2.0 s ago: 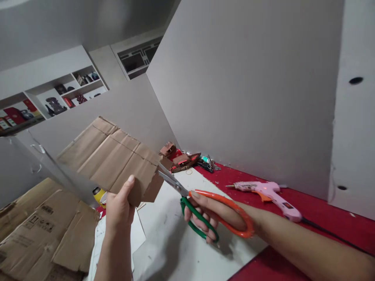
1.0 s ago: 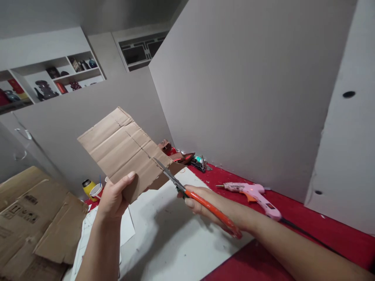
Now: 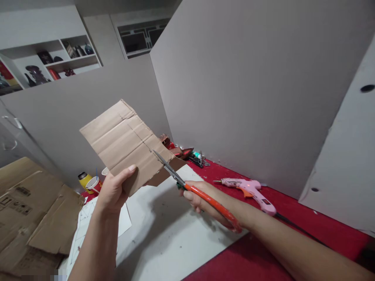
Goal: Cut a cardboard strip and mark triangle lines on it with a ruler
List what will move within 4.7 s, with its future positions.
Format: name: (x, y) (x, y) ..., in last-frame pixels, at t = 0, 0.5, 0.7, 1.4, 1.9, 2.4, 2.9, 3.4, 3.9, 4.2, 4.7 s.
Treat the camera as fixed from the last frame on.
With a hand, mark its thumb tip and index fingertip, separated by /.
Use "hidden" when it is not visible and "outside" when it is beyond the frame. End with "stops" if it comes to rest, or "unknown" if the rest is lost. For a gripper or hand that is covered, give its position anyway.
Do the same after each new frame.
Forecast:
brown cardboard piece: (122, 145) (125, 143) (117, 145) (109, 149) (109, 148) (111, 150) (113, 151) (115, 151) (115, 151) (113, 151) (124, 139)
scissors with orange and green handles: (189, 188) (190, 190) (189, 190) (183, 200) (186, 199) (185, 200) (185, 199) (185, 198) (185, 198) (184, 198) (190, 187)
left hand: (137, 167)/(132, 166) (149, 171)/(141, 158) (161, 177)/(155, 170) (151, 169)/(152, 173) (152, 170)/(156, 175) (156, 172)/(159, 180) (157, 171)/(161, 181) (157, 171)/(160, 179) (157, 170)/(159, 175) (157, 171)/(161, 179) (110, 168)/(116, 167)
right hand: (177, 195)/(189, 202) (181, 187)/(188, 201) (181, 187)/(185, 202) (178, 206)/(180, 213) (180, 207)/(182, 211) (175, 209)/(181, 210) (178, 207)/(182, 211) (174, 207)/(182, 208) (173, 206)/(187, 210) (172, 208)/(188, 211) (176, 196)/(193, 199)

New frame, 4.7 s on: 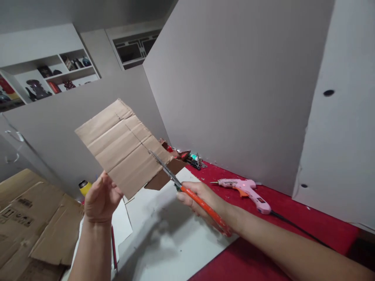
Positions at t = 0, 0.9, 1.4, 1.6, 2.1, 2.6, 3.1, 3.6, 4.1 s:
brown cardboard piece: (120, 148) (117, 158) (120, 159) (121, 159) (121, 159) (125, 161) (124, 162) (130, 163) (137, 165)
scissors with orange and green handles: (185, 190) (183, 198) (184, 196) (184, 195) (183, 197) (184, 196) (185, 196) stops
left hand: (108, 175)/(114, 174) (123, 170)/(119, 162) (131, 173)/(126, 163) (130, 173)/(125, 163) (129, 172)/(125, 162) (134, 175)/(126, 161) (133, 174)/(129, 162) (141, 176)/(135, 161) (145, 178)/(142, 164)
right hand: (172, 199)/(189, 202) (171, 209)/(190, 211) (173, 202)/(188, 208) (173, 201)/(190, 207) (173, 201)/(189, 211) (176, 197)/(187, 210) (174, 203)/(191, 210) (175, 196)/(187, 208) (177, 195)/(190, 210)

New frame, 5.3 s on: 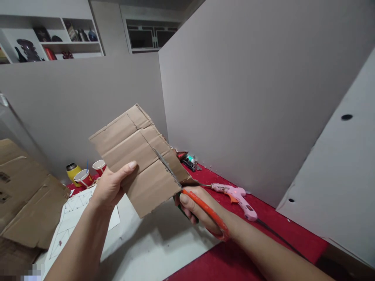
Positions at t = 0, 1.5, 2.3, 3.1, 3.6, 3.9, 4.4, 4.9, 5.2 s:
brown cardboard piece: (134, 161) (142, 168) (146, 171) (145, 171) (151, 174) stops
scissors with orange and green handles: (186, 195) (191, 194) (194, 194) (187, 187) (190, 189) (190, 190) (191, 191) stops
left hand: (138, 164)/(133, 151) (143, 166)/(139, 150) (147, 169)/(145, 152) (143, 166)/(141, 150) (151, 170)/(148, 154) (152, 170)/(149, 155) (151, 170)/(151, 154) (148, 164)/(143, 151) (149, 165)/(145, 151)
right hand: (178, 194)/(185, 210) (184, 194)/(187, 210) (188, 193)/(193, 216) (184, 182)/(186, 210) (185, 186)/(185, 209) (185, 185)/(187, 210) (186, 187)/(187, 211) (185, 191)/(188, 215) (186, 189)/(188, 217)

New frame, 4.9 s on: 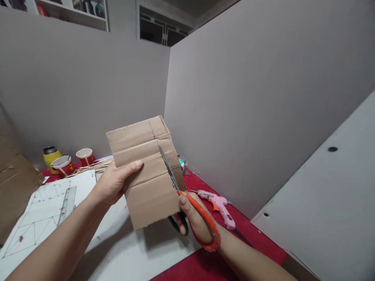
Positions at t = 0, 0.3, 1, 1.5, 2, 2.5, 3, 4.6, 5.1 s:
brown cardboard piece: (143, 173) (144, 173) (149, 178) (150, 185) (151, 185) (153, 189) (153, 188) (158, 207) (160, 209)
left hand: (144, 161)/(139, 146) (146, 162)/(141, 147) (149, 165)/(148, 152) (143, 160)/(142, 148) (146, 162)/(144, 146) (147, 163)/(146, 147) (148, 164)/(148, 149) (148, 162)/(145, 149) (148, 164)/(149, 151)
right hand: (179, 194)/(176, 219) (181, 193)/(176, 221) (182, 190)/(180, 222) (181, 192)/(165, 212) (181, 191)/(166, 217) (183, 190)/(170, 214) (181, 189)/(178, 216) unknown

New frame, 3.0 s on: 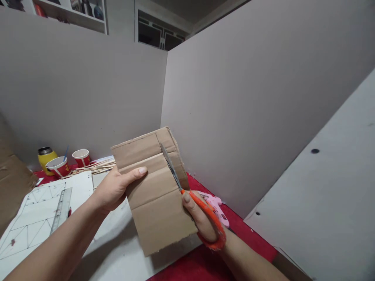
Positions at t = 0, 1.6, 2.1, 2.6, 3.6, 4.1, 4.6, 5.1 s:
brown cardboard piece: (152, 190) (158, 210) (159, 212) (163, 215) (160, 216) (129, 228) (139, 161) (137, 165)
scissors with orange and green handles: (186, 196) hidden hidden (188, 199) (185, 195) (189, 170) (198, 166) (192, 175)
left hand: (148, 167)/(147, 151) (147, 165)/(145, 151) (148, 167)/(148, 153) (151, 169)/(152, 157) (149, 171)/(150, 161) (141, 184)/(146, 172) (145, 168)/(146, 170) (172, 191)/(170, 195)

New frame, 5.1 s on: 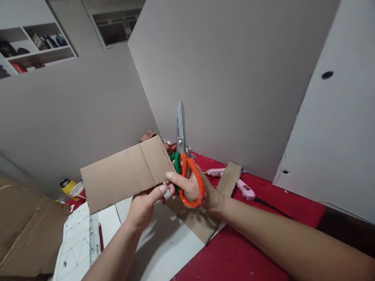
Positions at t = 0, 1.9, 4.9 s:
brown cardboard piece: (128, 173) (81, 190) (94, 198)
scissors with orange and green handles: (185, 162) (163, 200) (166, 204)
left hand: (169, 186)/(170, 189) (128, 172)/(133, 173) (140, 177)/(147, 196)
right hand: (164, 175)/(172, 193) (160, 212)/(157, 208) (154, 208)/(162, 215)

